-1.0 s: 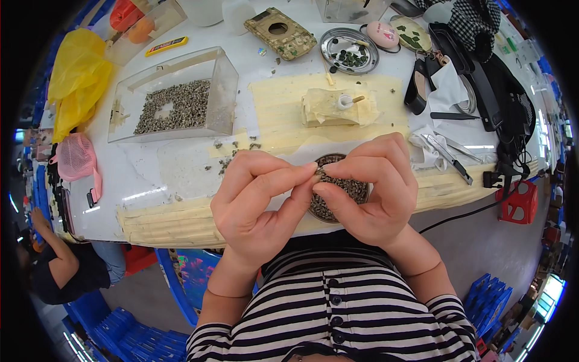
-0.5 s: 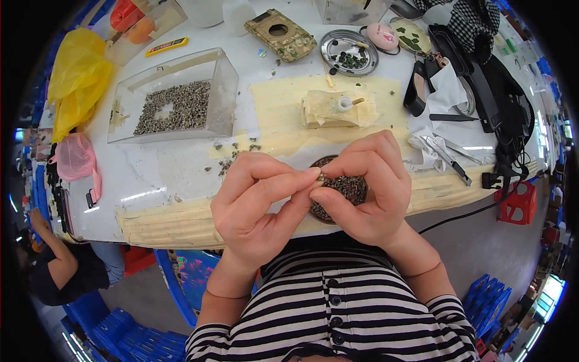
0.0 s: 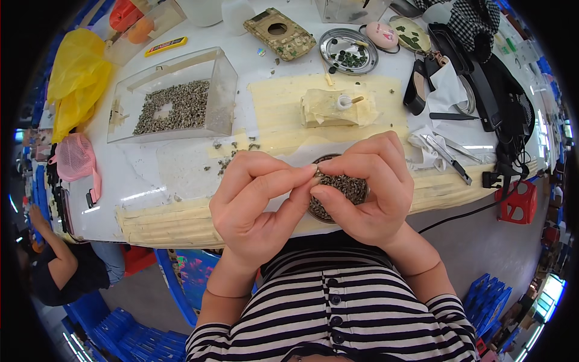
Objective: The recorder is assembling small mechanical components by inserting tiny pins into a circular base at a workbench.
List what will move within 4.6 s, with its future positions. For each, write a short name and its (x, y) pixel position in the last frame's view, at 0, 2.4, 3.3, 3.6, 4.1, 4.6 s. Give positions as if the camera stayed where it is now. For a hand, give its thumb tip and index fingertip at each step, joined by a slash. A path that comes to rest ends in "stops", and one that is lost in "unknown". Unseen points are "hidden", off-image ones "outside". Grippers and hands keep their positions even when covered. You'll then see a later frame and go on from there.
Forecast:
right hand: (308, 189)/(326, 168) (308, 187)/(334, 173) (309, 187)/(330, 173) (305, 190)/(322, 171) (307, 190)/(336, 175) (306, 188)/(326, 172)

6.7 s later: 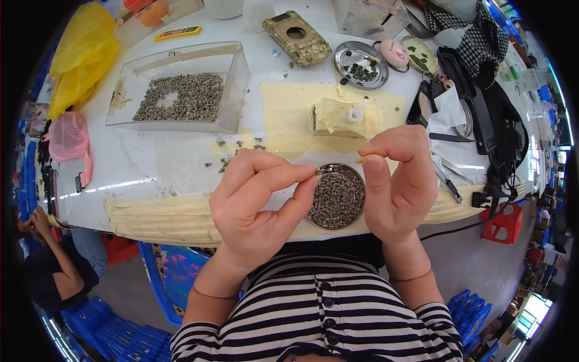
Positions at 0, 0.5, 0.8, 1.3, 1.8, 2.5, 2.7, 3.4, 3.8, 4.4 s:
tiny olive-tan model part: (319, 171) (319, 173) (318, 174) (317, 175) (320, 178) (324, 178) (324, 178) (324, 178) (326, 179) (327, 184)
thin wooden applicator stick: (361, 159) (394, 131) (373, 111) stops
left hand: (307, 182)/(307, 167) (307, 182)/(307, 167) (301, 181)/(304, 169) (307, 183)/(308, 167) (307, 186)/(313, 170) (310, 184)/(317, 169) (312, 187)/(318, 171) (311, 186)/(315, 170) (313, 186)/(317, 173) (313, 190)/(320, 176)
right hand: (355, 153)/(369, 153) (389, 126)/(399, 131) (378, 115)/(388, 107) (324, 192)/(324, 165) (324, 196)/(331, 182) (320, 192)/(334, 181) (320, 189)/(334, 175) (320, 192)/(334, 174) (317, 193)/(335, 177) (314, 197)/(329, 178)

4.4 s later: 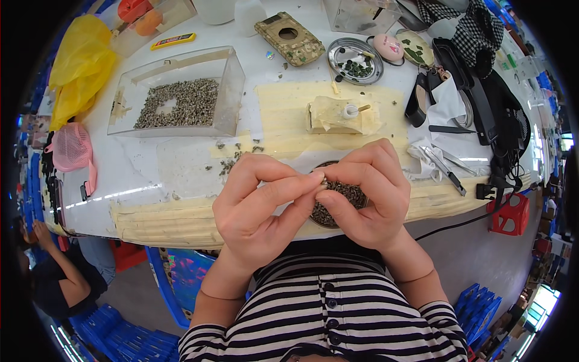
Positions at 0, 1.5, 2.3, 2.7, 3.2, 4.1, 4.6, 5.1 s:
right hand: (312, 195)/(325, 175) (317, 193)/(328, 178) (311, 202)/(321, 180) (314, 201)/(327, 181) (315, 204)/(332, 186) (312, 195)/(330, 177) (317, 190)/(326, 172) (319, 191)/(323, 172)

